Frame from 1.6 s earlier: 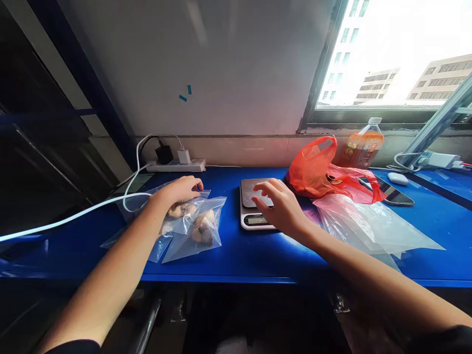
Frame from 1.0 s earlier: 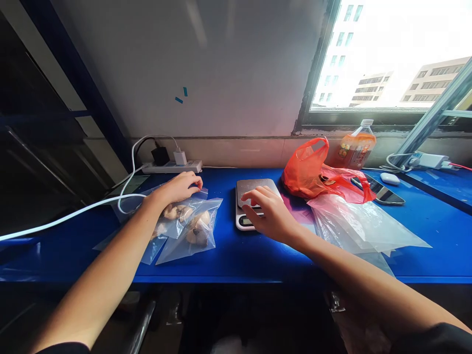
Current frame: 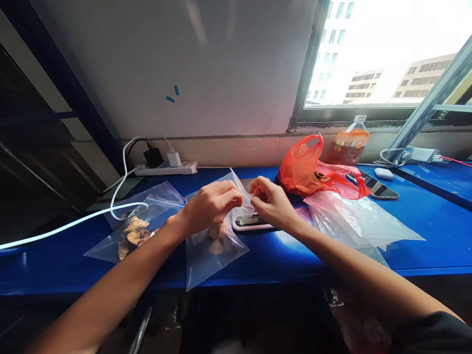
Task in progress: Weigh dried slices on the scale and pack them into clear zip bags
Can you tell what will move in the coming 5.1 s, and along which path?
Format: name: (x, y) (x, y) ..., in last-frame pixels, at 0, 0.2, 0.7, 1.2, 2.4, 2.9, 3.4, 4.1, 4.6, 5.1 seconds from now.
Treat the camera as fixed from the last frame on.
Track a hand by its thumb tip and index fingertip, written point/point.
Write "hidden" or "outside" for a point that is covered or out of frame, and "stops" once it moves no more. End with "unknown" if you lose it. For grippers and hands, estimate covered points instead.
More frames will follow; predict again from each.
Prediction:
clear zip bag of dried slices: (218, 236) (216, 236) (205, 232) (220, 159) hidden (326, 137) (367, 145) (253, 177) (262, 199) (267, 219)
left hand: (239, 202)/(238, 205) (236, 198)/(236, 201) (217, 198)/(219, 197) (185, 134)/(185, 135) (227, 212)/(234, 205) (230, 205)/(234, 202) (249, 186)/(255, 173) (214, 163)/(223, 169) (226, 183)/(224, 192) (235, 180)/(238, 192)
right hand: (254, 199)/(253, 197) (235, 211)/(244, 208) (237, 212)/(244, 215) (252, 180)/(253, 174) unknown

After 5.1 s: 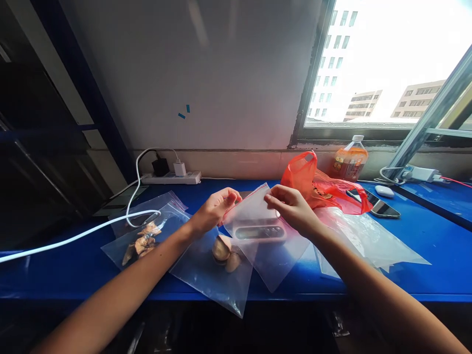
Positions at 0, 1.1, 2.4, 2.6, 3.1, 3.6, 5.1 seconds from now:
clear zip bag of dried slices: (267, 234) (274, 268) (267, 279) (267, 285) (243, 261) (227, 233) (248, 241)
left hand: (238, 194)/(240, 205) (241, 223)/(228, 231) (248, 223)/(236, 232) (247, 224)/(235, 233) (229, 205)/(211, 217) (207, 190)/(203, 207) (233, 204)/(233, 208)
right hand: (264, 196)/(270, 204) (264, 210)/(260, 202) (253, 222)/(246, 216) (251, 225)/(246, 217) (259, 211)/(262, 200) (276, 191)/(276, 186) (267, 203)/(268, 206)

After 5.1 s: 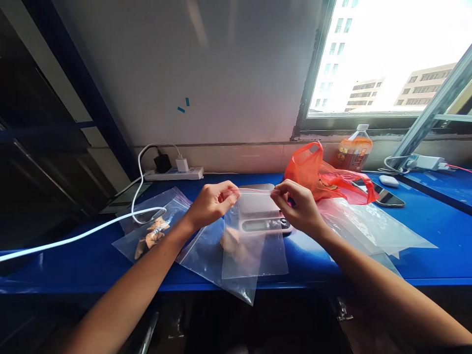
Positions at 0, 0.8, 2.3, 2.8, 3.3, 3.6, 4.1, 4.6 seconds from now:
clear zip bag of dried slices: (254, 234) (258, 232) hidden (396, 228) (374, 227) (374, 227) (374, 227) hidden
clear zip bag of dried slices: (218, 261) (218, 261) (218, 261) (218, 261) (218, 261) (218, 261) (222, 260) (233, 222)
left hand: (239, 197)/(238, 201) (238, 195)/(238, 198) (242, 201)/(247, 195) (248, 216)/(252, 215) (231, 216)/(230, 212) (229, 220)/(227, 221) (226, 211)/(224, 213) (225, 201)/(230, 193)
right hand: (273, 196)/(274, 199) (276, 191)/(282, 186) unknown

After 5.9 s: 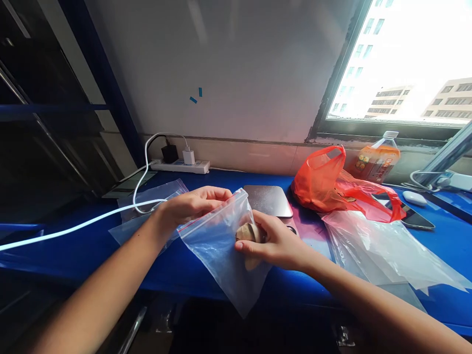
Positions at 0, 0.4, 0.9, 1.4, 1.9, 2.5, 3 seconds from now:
clear zip bag of dried slices: (229, 246) (226, 252) (242, 267) (247, 293) (223, 272) (262, 259) (267, 282)
left hand: (230, 210)/(231, 210) (216, 219)/(216, 223) (234, 222)/(229, 227) (245, 229)/(234, 233) (230, 203)/(224, 206) (233, 206)/(239, 192) (239, 231)/(235, 235)
right hand: (234, 250)/(240, 233) (234, 259)/(247, 239) (252, 224)/(247, 209) (243, 235)/(243, 231) (231, 230)/(233, 230) (261, 198)/(267, 187) (245, 216)/(252, 195)

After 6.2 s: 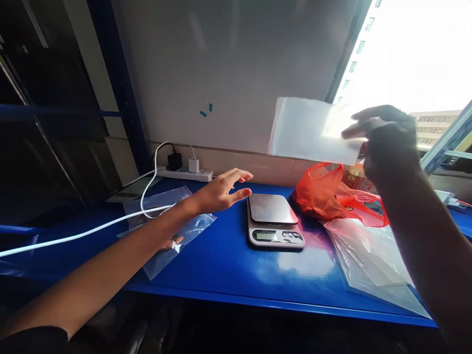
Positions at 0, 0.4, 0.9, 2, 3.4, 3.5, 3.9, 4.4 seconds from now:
clear zip bag of dried slices: hidden (261, 197) (261, 200) (271, 218) (281, 249) (282, 242) (275, 232) (278, 234)
left hand: (249, 190)/(251, 179) (239, 191)/(242, 186) (237, 185)/(242, 188) (244, 203)/(242, 214) (253, 212)/(248, 222) (250, 212)/(247, 219) (244, 204)/(242, 209) (246, 209)/(243, 213)

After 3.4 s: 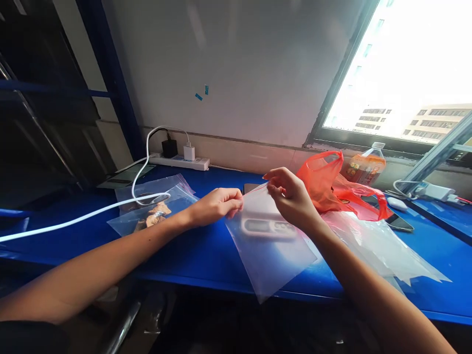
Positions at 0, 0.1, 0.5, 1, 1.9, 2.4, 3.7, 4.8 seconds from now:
clear zip bag of dried slices: (271, 239) (273, 232) (267, 221) (270, 224) (270, 226) (268, 228) (268, 236) (271, 237)
left hand: (245, 201)/(240, 211) (242, 201)/(239, 208) (237, 193)/(234, 198) (239, 198)/(236, 202) (242, 199)/(237, 203) (242, 200)/(238, 204) (246, 203)/(242, 207) (248, 204)/(245, 207)
right hand: (271, 185)/(265, 178) (273, 183)/(268, 175) (280, 180)/(275, 172) (278, 183)/(271, 176) (275, 184)/(267, 179) (273, 187)/(264, 183) (266, 192)/(256, 189) (267, 194)/(257, 192)

